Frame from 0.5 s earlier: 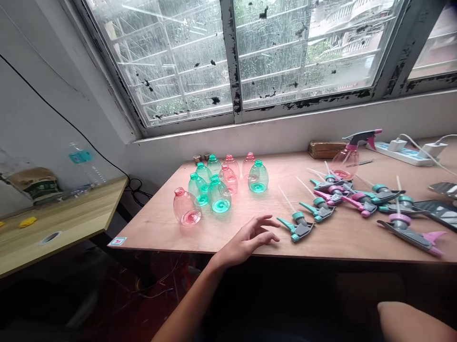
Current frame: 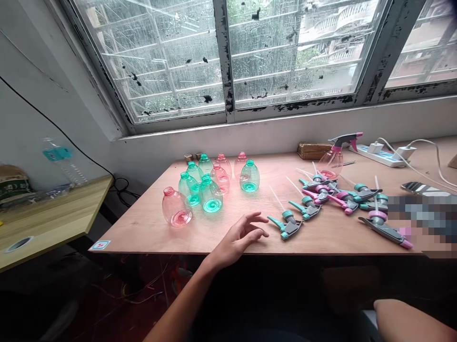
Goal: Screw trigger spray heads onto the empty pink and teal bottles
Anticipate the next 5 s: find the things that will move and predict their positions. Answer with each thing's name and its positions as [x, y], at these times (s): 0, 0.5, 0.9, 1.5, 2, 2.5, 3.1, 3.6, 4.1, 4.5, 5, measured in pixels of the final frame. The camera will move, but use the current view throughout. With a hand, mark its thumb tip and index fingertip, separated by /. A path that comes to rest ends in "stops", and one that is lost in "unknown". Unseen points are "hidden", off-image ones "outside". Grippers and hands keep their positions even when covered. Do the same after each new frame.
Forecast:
translucent pink bottle: [176, 207] [176, 207] [178, 215] [240, 196] [243, 202] [253, 209] [268, 223] [268, 220] stops
pink and grey trigger spray head: [346, 201] [351, 194] [354, 188] [359, 179] [332, 189] [320, 214] [314, 211] [319, 215] [325, 216] stops
left hand: [263, 232]/[266, 215] [186, 204]/[146, 191] [189, 222]/[161, 210] [242, 215]/[221, 188] [221, 199]/[232, 198] [229, 203]/[239, 199] [265, 245]/[254, 201] [263, 236]/[248, 200] [264, 241]/[250, 198] [263, 232]/[253, 199] [266, 244]/[250, 198]

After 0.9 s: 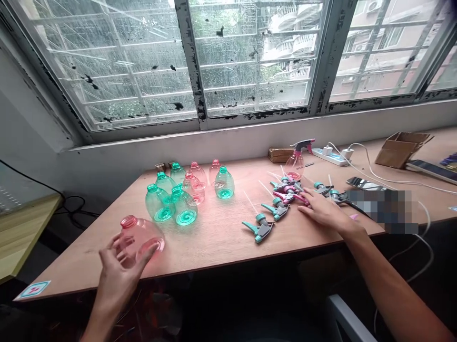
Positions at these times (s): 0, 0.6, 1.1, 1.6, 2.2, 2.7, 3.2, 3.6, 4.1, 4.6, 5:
translucent pink bottle: [142, 237] [209, 209] [215, 214] [225, 220] [240, 232] [240, 229] [239, 228] [241, 227] [241, 228] [242, 233] [241, 232]
pink and grey trigger spray head: [308, 191] [311, 183] [291, 194] [283, 218] [278, 216] [282, 220] [286, 220] stops
left hand: [157, 243]/[123, 233] [214, 228]/[192, 201] [192, 213]/[205, 210] [201, 217]/[213, 211] [239, 256]/[227, 211] [236, 247]/[222, 210] [237, 252]/[223, 208] [235, 242]/[227, 209] [240, 254]/[223, 208] [241, 254]/[231, 213] [241, 255]/[229, 209]
right hand: [300, 203]/[296, 195] [312, 178]/[309, 180] [295, 197]/[288, 200] [283, 208]/[280, 214] [269, 220]/[266, 218] [265, 226]/[267, 220] [267, 225]/[266, 221] [268, 225]/[269, 225] [267, 228]/[266, 223] [269, 226]/[270, 225] [268, 230]/[269, 227]

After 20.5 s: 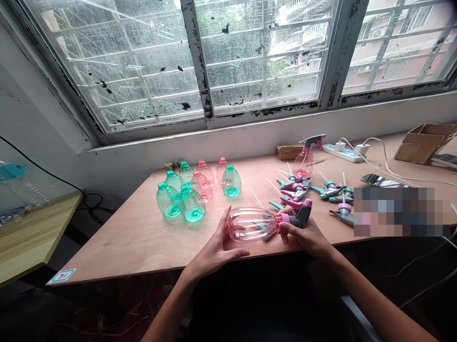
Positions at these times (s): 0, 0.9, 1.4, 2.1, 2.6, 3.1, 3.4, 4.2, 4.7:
left hand: [247, 251]/[230, 205] [244, 242]/[233, 208] [244, 245]/[230, 206] [243, 242]/[229, 205] [243, 241]/[229, 204] [242, 239]/[231, 206] [243, 241]/[233, 208] [245, 244]/[234, 208] [247, 250]/[234, 208]

